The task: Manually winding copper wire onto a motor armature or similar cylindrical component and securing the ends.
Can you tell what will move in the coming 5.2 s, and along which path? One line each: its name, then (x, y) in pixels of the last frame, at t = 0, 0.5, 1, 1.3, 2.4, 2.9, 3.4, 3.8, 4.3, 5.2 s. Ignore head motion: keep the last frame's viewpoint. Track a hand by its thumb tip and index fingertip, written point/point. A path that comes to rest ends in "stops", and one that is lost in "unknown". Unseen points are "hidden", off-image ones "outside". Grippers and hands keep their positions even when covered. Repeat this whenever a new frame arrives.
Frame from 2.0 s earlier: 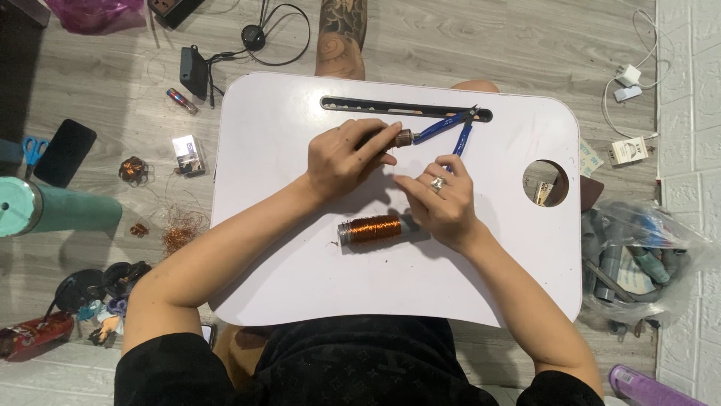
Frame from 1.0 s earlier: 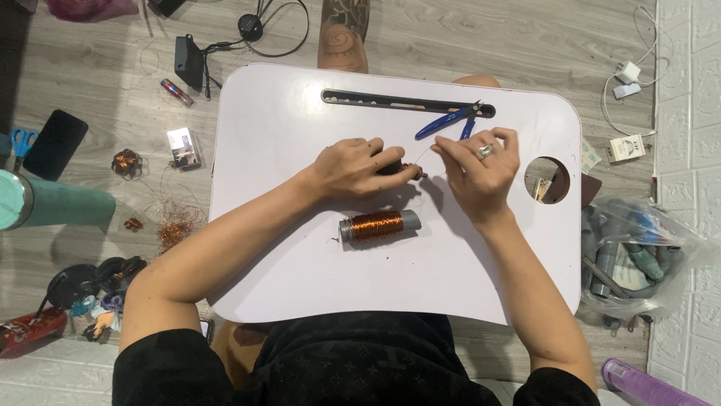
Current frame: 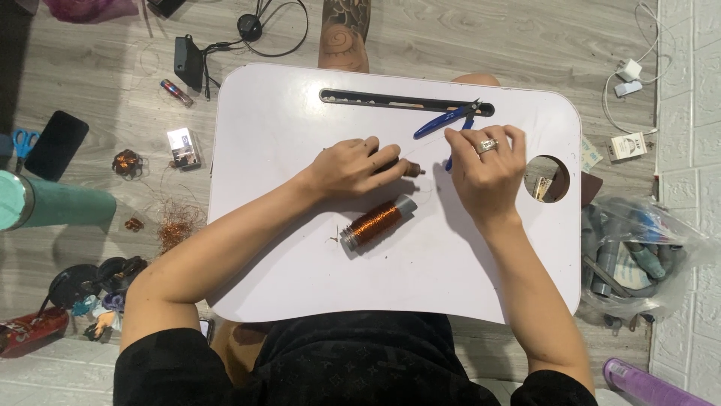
motor armature: (394, 167) (381, 133) (380, 123) (387, 158) (390, 145) (395, 174) (394, 145) (383, 126) (392, 154) (394, 159)
spool of copper wire: (377, 222) (375, 222) (375, 222) (387, 216) (403, 202) (404, 203) (400, 207) (434, 249) stops
left hand: (394, 177)/(404, 163) (389, 144)/(386, 125) (385, 129)/(384, 117) (396, 162)/(393, 148) (398, 150)/(394, 138) (395, 173)/(399, 160) (399, 156)/(395, 135) (391, 136)/(387, 117) (399, 161)/(395, 146) (401, 160)/(399, 148)
right hand: (454, 126)/(446, 131) (407, 158)/(402, 167) (421, 161)/(411, 162) (426, 155)/(420, 157) (415, 160)/(411, 164) (415, 156)/(416, 157) (406, 166)/(404, 170) (400, 176)/(399, 184) (417, 168)/(406, 170) (418, 165)/(411, 169)

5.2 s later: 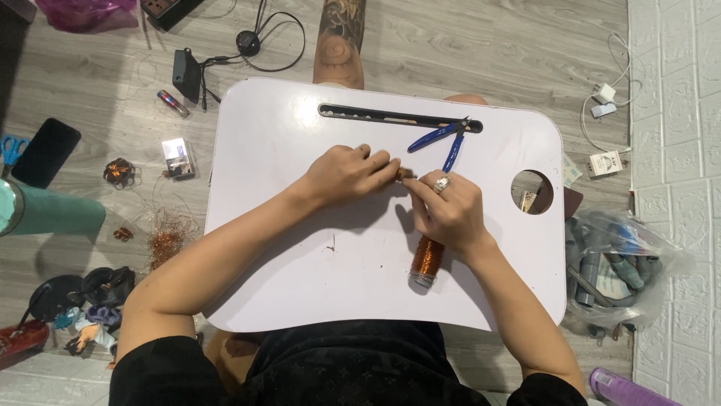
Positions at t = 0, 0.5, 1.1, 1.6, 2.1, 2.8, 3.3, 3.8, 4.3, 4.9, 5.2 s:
motor armature: (389, 173) (393, 161) (397, 198) (382, 157) (395, 191) (387, 177) (394, 178) (389, 172) (383, 180) stops
left hand: (396, 174)/(394, 163) (397, 173)/(393, 153) (400, 198)/(400, 189) (389, 161)/(386, 147) (402, 192)/(401, 181) (397, 180)/(388, 168) (398, 180)/(397, 165) (400, 178)/(398, 161) (399, 189)/(394, 167) (395, 184)/(382, 171) (400, 191)/(377, 173)
right hand: (412, 179)/(406, 182) (404, 186)/(396, 184) (423, 162)/(415, 162) (408, 183)/(405, 184) (411, 174)/(403, 172) (412, 183)/(411, 185) (404, 187)/(408, 195) (408, 180)/(407, 183) (408, 174)/(408, 179) (407, 179)/(404, 179) (405, 180)/(404, 182)

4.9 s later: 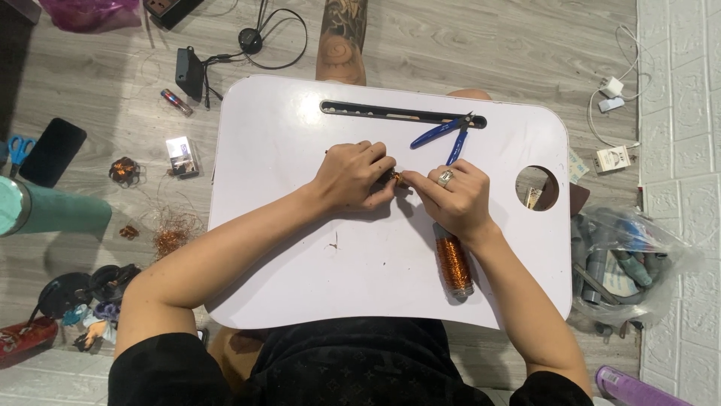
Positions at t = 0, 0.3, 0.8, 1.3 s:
right hand: (410, 175)/(406, 175) (407, 176)/(406, 178) (410, 172)/(409, 174) (417, 161)/(416, 163)

